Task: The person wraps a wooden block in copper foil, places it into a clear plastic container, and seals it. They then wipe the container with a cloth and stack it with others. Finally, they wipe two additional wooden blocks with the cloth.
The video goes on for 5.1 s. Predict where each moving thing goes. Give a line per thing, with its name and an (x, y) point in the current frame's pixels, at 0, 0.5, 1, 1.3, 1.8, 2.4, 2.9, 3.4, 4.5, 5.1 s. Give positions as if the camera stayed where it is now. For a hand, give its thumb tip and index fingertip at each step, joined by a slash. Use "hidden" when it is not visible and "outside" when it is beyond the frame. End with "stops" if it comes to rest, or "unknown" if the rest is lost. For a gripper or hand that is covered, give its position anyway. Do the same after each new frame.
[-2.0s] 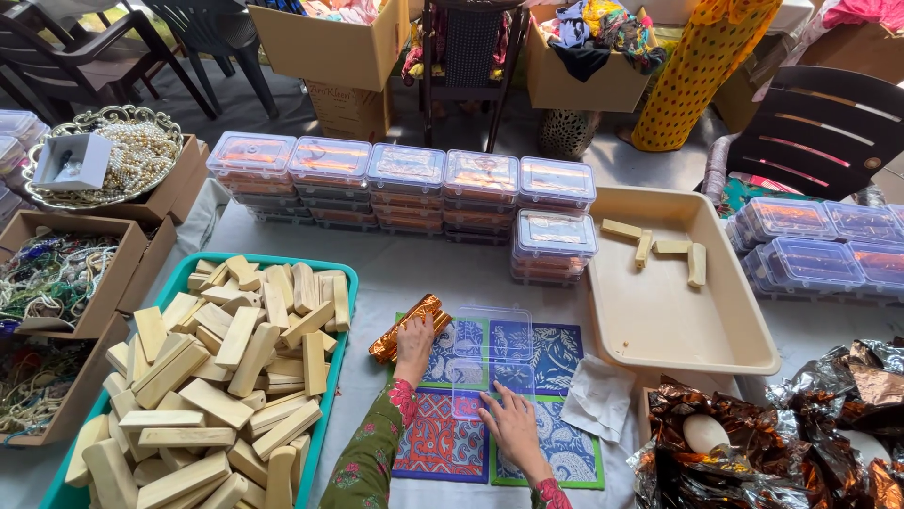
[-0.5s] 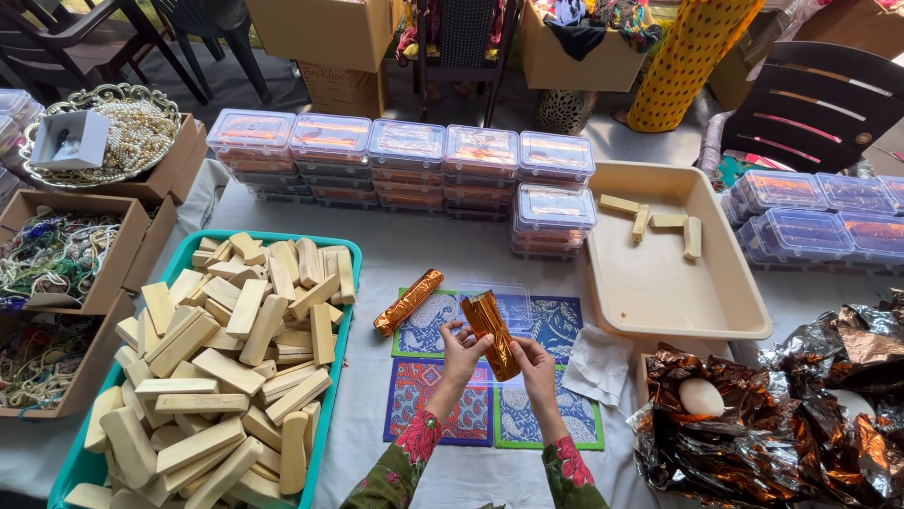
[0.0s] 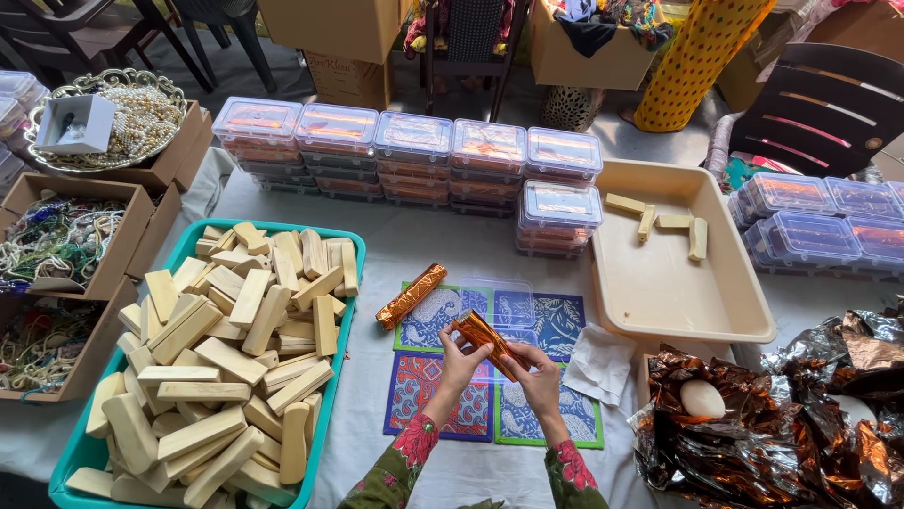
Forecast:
smooth copper foil roll: (489, 345) (486, 348) (501, 352) (507, 359) (498, 368) (499, 368) (502, 368) (499, 365) (497, 360) (500, 370)
crinkled copper foil roll: (411, 296) (411, 296) (411, 296) (411, 296) (411, 296) (411, 296) (411, 296) (411, 296) (426, 282) (486, 331)
left hand: (488, 343)/(461, 325) (486, 346)/(464, 333) (482, 367)/(478, 338) (478, 373)/(486, 349) (480, 375)/(482, 357) (489, 375)/(480, 361) (490, 365)/(489, 355) (486, 358)/(481, 341) (426, 298)/(416, 283) (488, 343)/(478, 324)
right hand: (504, 356)/(508, 342) (494, 371)/(505, 344) (515, 367)/(518, 340) (517, 365)/(517, 348) (517, 365)/(513, 359) (517, 362)/(521, 360) (514, 354)/(509, 345) (518, 352)/(514, 338) (513, 363)/(510, 351) (501, 336)/(496, 328)

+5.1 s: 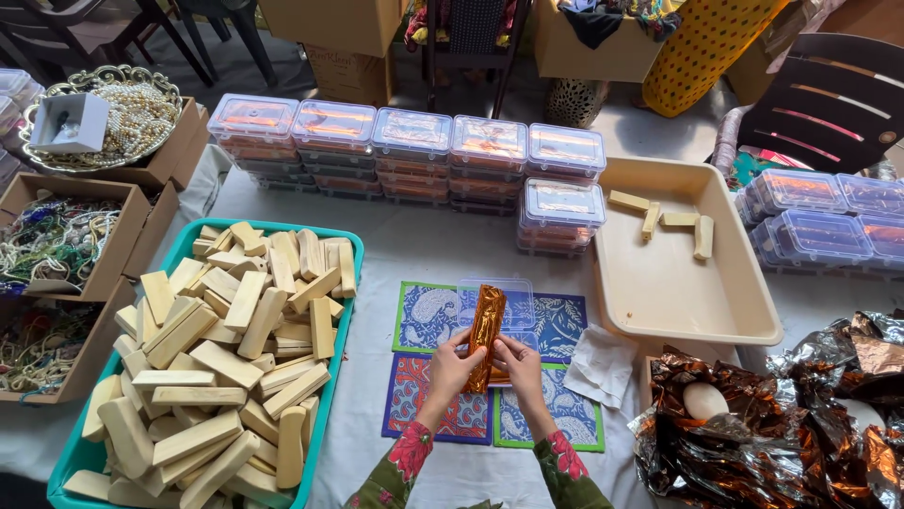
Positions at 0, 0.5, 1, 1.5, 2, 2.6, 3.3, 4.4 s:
crinkled copper foil roll: (483, 336) (489, 337) (502, 374) (500, 367) (498, 351) stops
left hand: (484, 349)/(475, 328) (494, 371)/(471, 334) (483, 383)/(497, 358) (484, 375)/(492, 354) (485, 362)/(486, 341) (482, 351)/(476, 336) (468, 354)/(468, 330) (460, 353)/(465, 345)
right hand: (499, 342)/(494, 332) (486, 355)/(494, 341) (508, 383)/(506, 362) (511, 380)/(504, 356) (507, 361)/(506, 341) (505, 352)/(508, 334) (525, 349)/(517, 331) (525, 349)/(517, 321)

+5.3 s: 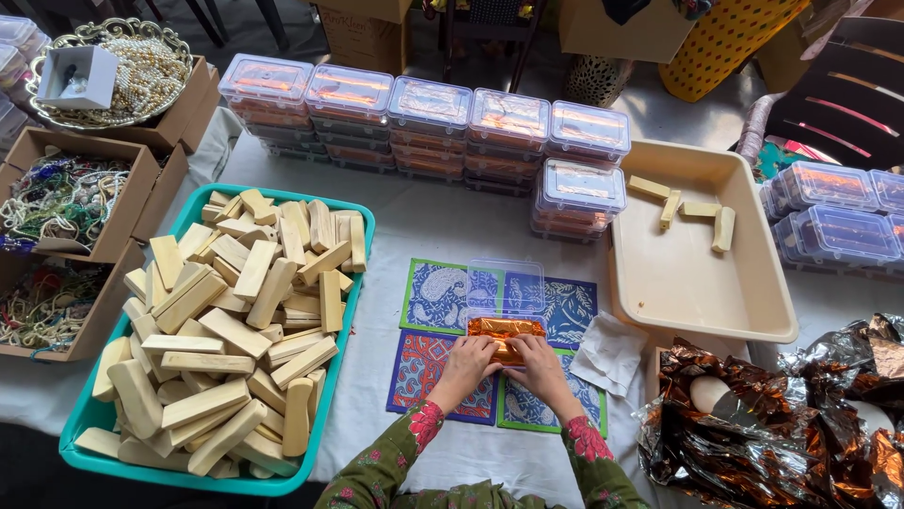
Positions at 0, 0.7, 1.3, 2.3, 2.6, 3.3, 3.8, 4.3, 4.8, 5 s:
left hand: (501, 366)/(496, 343) (502, 372)/(494, 343) (483, 371)/(492, 361) (495, 369)/(487, 365) (496, 370)/(485, 363) (485, 360)/(471, 359) (471, 348)/(467, 329) (460, 332)/(469, 333) (476, 342)/(466, 322) (475, 343)/(466, 323)
right hand: (504, 371)/(509, 339) (508, 377)/(508, 340) (517, 376)/(513, 360) (514, 374)/(521, 369) (516, 374)/(520, 362) (548, 350)/(556, 342) (546, 325)/(545, 301) (559, 319)/(547, 311) (543, 336)/(549, 312) (542, 337)/(550, 314)

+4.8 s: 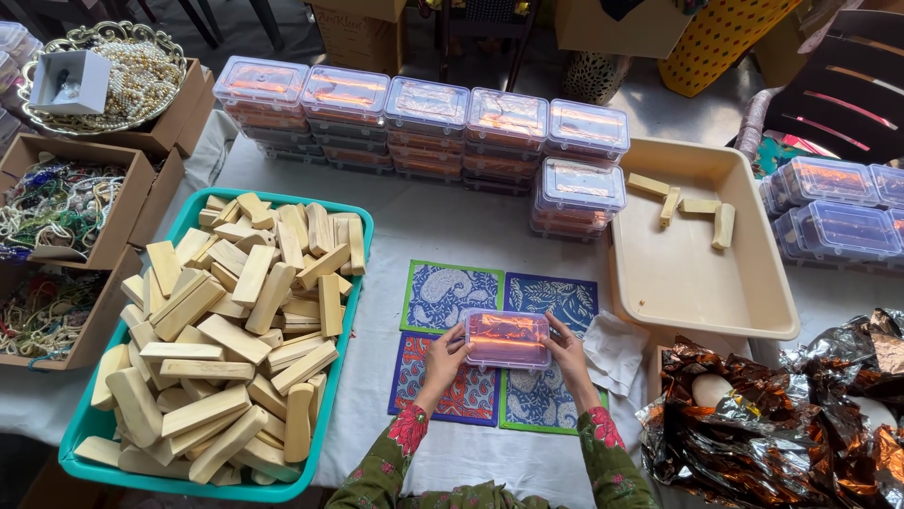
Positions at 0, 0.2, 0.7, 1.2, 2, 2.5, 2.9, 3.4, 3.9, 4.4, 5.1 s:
clear plastic container with hinged lid: (506, 339) (506, 339) (505, 339) (503, 340) (504, 340) (504, 338) (503, 338) (502, 339) (506, 341) (508, 346) (483, 338)
white wiping cloth: (614, 352) (614, 352) (614, 352) (614, 352) (614, 352) (614, 352) (614, 352) (614, 352) (614, 352) (594, 355) (521, 344)
left hand: (473, 344)/(463, 323) (472, 345)/(462, 325) (472, 346)/(464, 325) (472, 347)/(462, 325) (484, 373)/(485, 343) (480, 370)/(486, 340) (487, 377)/(486, 340) (490, 378)/(487, 340) (486, 375)/(487, 342) (489, 370)/(477, 333) (498, 348)/(482, 314)
right hand: (540, 336)/(546, 312) (539, 337)/(546, 313) (541, 339)/(550, 323) (544, 341)/(543, 325) (521, 368)/(532, 339) (520, 371)/(531, 339) (521, 374)/(527, 341) (523, 373)/(527, 344) (549, 376)/(573, 347) (603, 353)/(601, 349) (558, 332)/(551, 325)

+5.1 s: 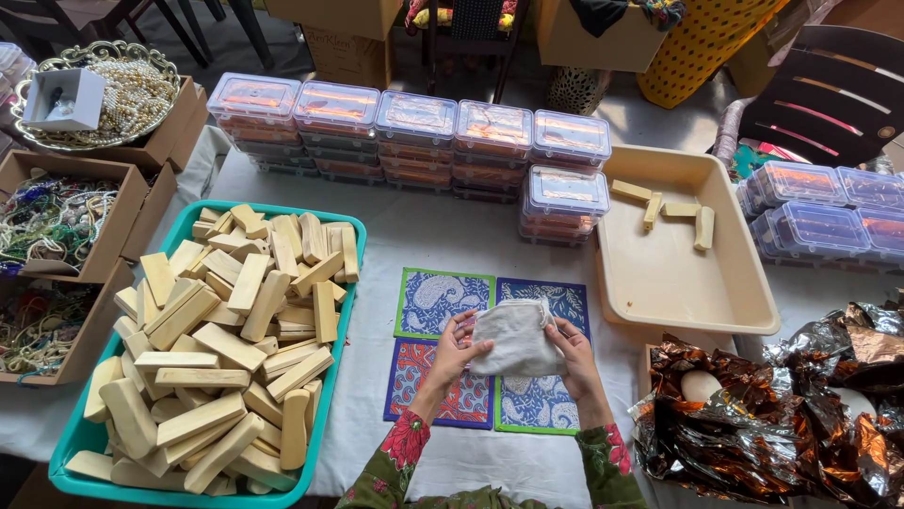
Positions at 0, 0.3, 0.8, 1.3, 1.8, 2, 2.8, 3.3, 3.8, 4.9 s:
clear plastic container with hinged lid: (477, 337) (467, 334) (491, 347) (497, 336) (480, 341) (508, 339) (496, 338) (497, 342) (474, 338) (497, 343)
white wiping cloth: (514, 339) (505, 341) (498, 329) (496, 353) (511, 335) (490, 333) (510, 356) (485, 359) (501, 351) (532, 350)
left hand: (492, 344)/(475, 313) (469, 349)/(451, 324) (467, 372)/(452, 337) (465, 374)/(455, 336) (463, 370)/(455, 339) (456, 372)/(454, 341) (461, 368)/(454, 336) (462, 366)/(443, 334) (474, 352)/(453, 323) (477, 375)/(461, 336)
right hand: (549, 328)/(542, 321) (537, 344)/(548, 324) (466, 341)/(485, 304) (479, 370)/(482, 339) (488, 336)/(505, 308) (467, 337)/(478, 306) (477, 376)/(499, 334) (491, 375)/(482, 363) (537, 349)/(568, 328) (512, 348)/(521, 320)

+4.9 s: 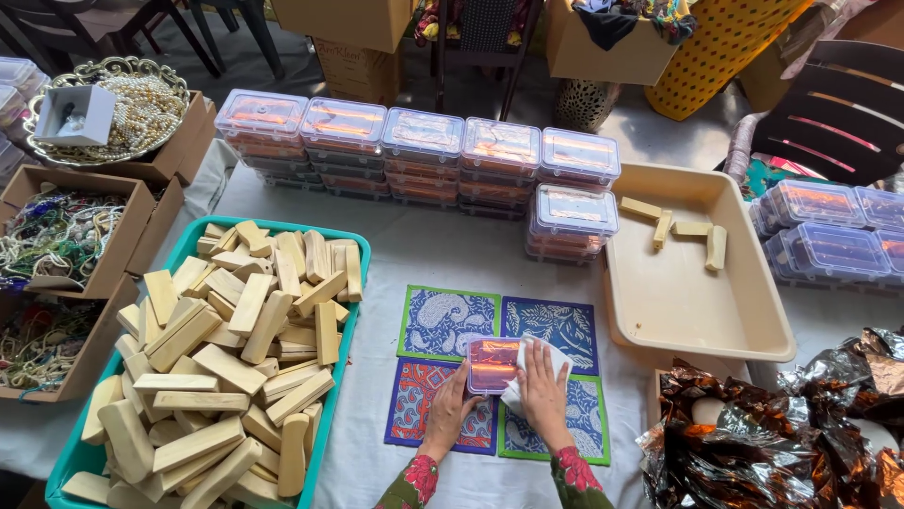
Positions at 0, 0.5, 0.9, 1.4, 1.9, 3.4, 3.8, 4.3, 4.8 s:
smooth copper foil roll: (492, 375) (492, 375) (492, 375) (506, 378) (512, 381) (523, 402) (513, 406) (552, 351) (585, 236)
crinkled copper foil roll: (494, 353) (494, 353) (494, 353) (509, 359) (515, 361) (517, 382) (507, 388) (552, 334) (584, 220)
clear plastic container with hinged lid: (501, 365) (519, 364) (505, 367) (508, 368) (513, 370) (519, 392) (510, 397) (552, 342) (586, 230)
white wiping cloth: (538, 373) (499, 368) (534, 370) (542, 391) (614, 376) (614, 394) stops
left hand: (481, 397)/(465, 358) (463, 394)/(467, 359) (480, 397)/(468, 360) (478, 398)/(467, 361) (478, 395)/(468, 361) (488, 406)/(482, 403) (475, 404)/(471, 415) (483, 404)/(477, 380) (488, 410)/(484, 385)
right hand: (518, 370)/(527, 341) (475, 376)/(483, 343) (518, 368)/(530, 340) (548, 376)/(555, 364) (619, 381)/(625, 365) (546, 402)/(565, 386) (501, 448)/(523, 411) (550, 380)/(560, 356) (583, 259)/(584, 236)

